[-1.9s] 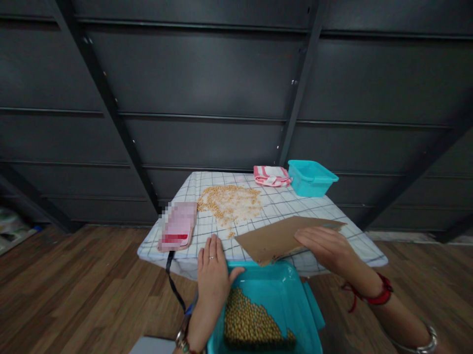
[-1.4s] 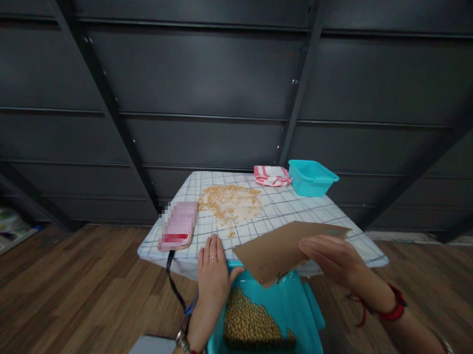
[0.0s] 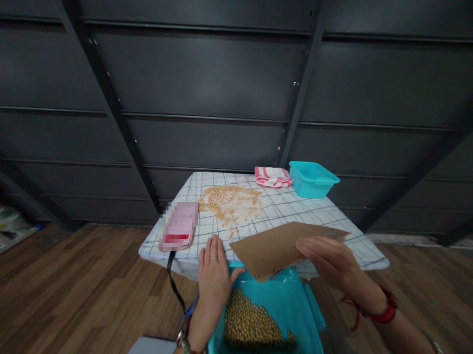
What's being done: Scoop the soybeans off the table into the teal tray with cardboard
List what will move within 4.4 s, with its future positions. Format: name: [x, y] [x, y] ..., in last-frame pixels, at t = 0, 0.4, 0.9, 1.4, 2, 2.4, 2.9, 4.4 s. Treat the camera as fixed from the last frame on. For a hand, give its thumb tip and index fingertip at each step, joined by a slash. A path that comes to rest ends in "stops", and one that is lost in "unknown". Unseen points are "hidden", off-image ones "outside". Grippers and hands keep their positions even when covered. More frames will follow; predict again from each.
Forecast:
brown cardboard sheet: [285, 247] [289, 230] [291, 221] [277, 188] [287, 191] [286, 188] [277, 191] [294, 200]
left hand: [240, 263]/[220, 238] [245, 267]/[221, 237] [244, 264]/[223, 237] [248, 263]/[225, 235] [253, 262]/[231, 233] [251, 261]/[230, 233] [249, 261]/[226, 233] [246, 258]/[225, 231]
right hand: [312, 254]/[295, 250] [315, 234]/[295, 233] [316, 226]/[299, 224] [295, 187]/[286, 185] [302, 190]/[288, 189] [299, 189]/[288, 185] [293, 190]/[282, 188] [308, 199]/[295, 197]

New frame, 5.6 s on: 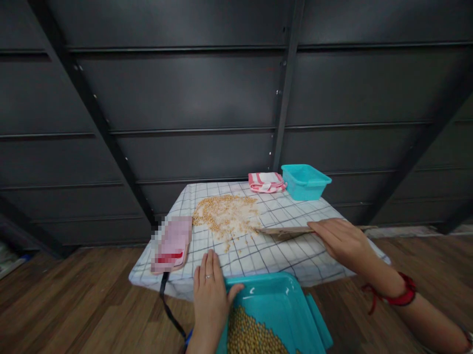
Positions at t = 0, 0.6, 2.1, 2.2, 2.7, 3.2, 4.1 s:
brown cardboard sheet: [302, 232] [282, 234] [295, 237] [298, 239] [291, 240] [288, 240] [289, 258]
right hand: [322, 230]/[307, 229] [295, 234]/[284, 233] [317, 235]/[299, 235] [324, 236]/[305, 238] [316, 237]/[297, 237] [310, 238]/[294, 237] [324, 247]/[304, 249]

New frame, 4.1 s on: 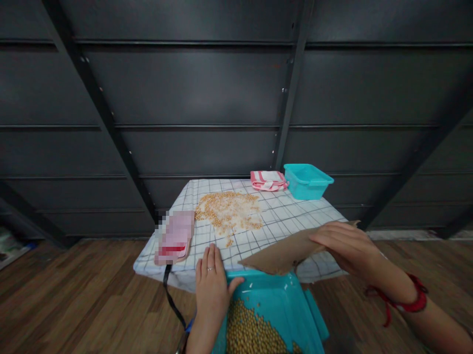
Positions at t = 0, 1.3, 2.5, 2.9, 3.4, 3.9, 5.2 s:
brown cardboard sheet: [294, 250] [265, 234] [260, 229] [269, 233] [279, 228] [283, 226] [293, 242]
right hand: [328, 241]/[308, 242] [288, 228]/[273, 229] [280, 222]/[267, 225] [293, 228]/[277, 228] [302, 225]/[287, 226] [302, 225]/[290, 225] [315, 241]/[300, 242]

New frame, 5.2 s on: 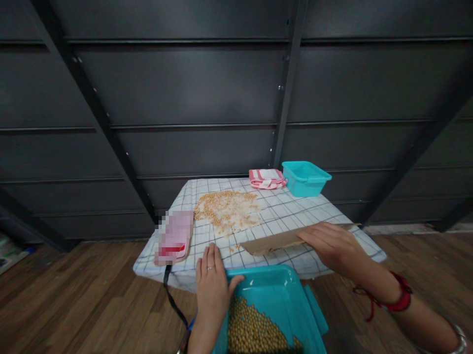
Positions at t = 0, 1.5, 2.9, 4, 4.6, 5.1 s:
brown cardboard sheet: [290, 239] [300, 261] [280, 250] [297, 257] [268, 241] [276, 250]
right hand: [311, 237]/[298, 238] [334, 261]/[314, 264] [303, 245]/[291, 248] [328, 247]/[312, 252] [290, 235]/[277, 236] [302, 241]/[289, 245]

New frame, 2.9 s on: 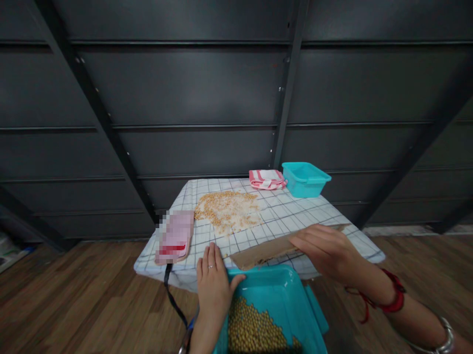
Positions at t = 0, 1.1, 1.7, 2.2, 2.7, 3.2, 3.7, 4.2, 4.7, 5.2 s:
brown cardboard sheet: [281, 248] [297, 255] [269, 240] [277, 249] [278, 234] [274, 241] [275, 237] [275, 232] [278, 223] [287, 223]
right hand: [303, 243]/[291, 246] [327, 245]/[312, 251] [290, 234]/[278, 235] [302, 240]/[289, 244] [295, 229]/[283, 229] [292, 237]/[280, 238] [289, 233]/[278, 232] [290, 233]/[278, 232] [292, 222]/[280, 222] [310, 225]/[292, 224]

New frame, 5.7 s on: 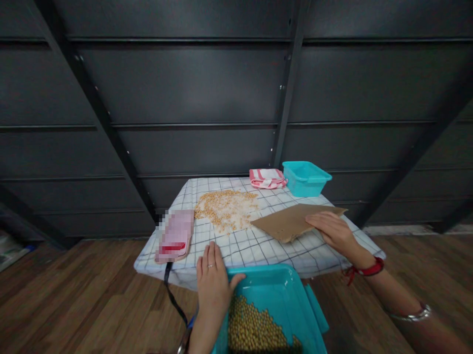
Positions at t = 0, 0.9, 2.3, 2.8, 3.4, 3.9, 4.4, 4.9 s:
brown cardboard sheet: [293, 221] [285, 219] [289, 202] [287, 205] [292, 204] [290, 207] [292, 208] [299, 204]
left hand: [244, 272]/[217, 243] [243, 272]/[217, 243] [249, 265]/[226, 239] [247, 266]/[224, 240] [246, 265]/[223, 238] [242, 262]/[223, 236] [239, 262]/[221, 236] [243, 257]/[223, 233]
right hand: [319, 224]/[304, 223] [310, 222]/[293, 220] [308, 202]/[296, 202] [306, 204]/[296, 204] [309, 205]/[302, 205] [307, 205]/[299, 204] [308, 208]/[299, 206] [311, 205]/[305, 205]

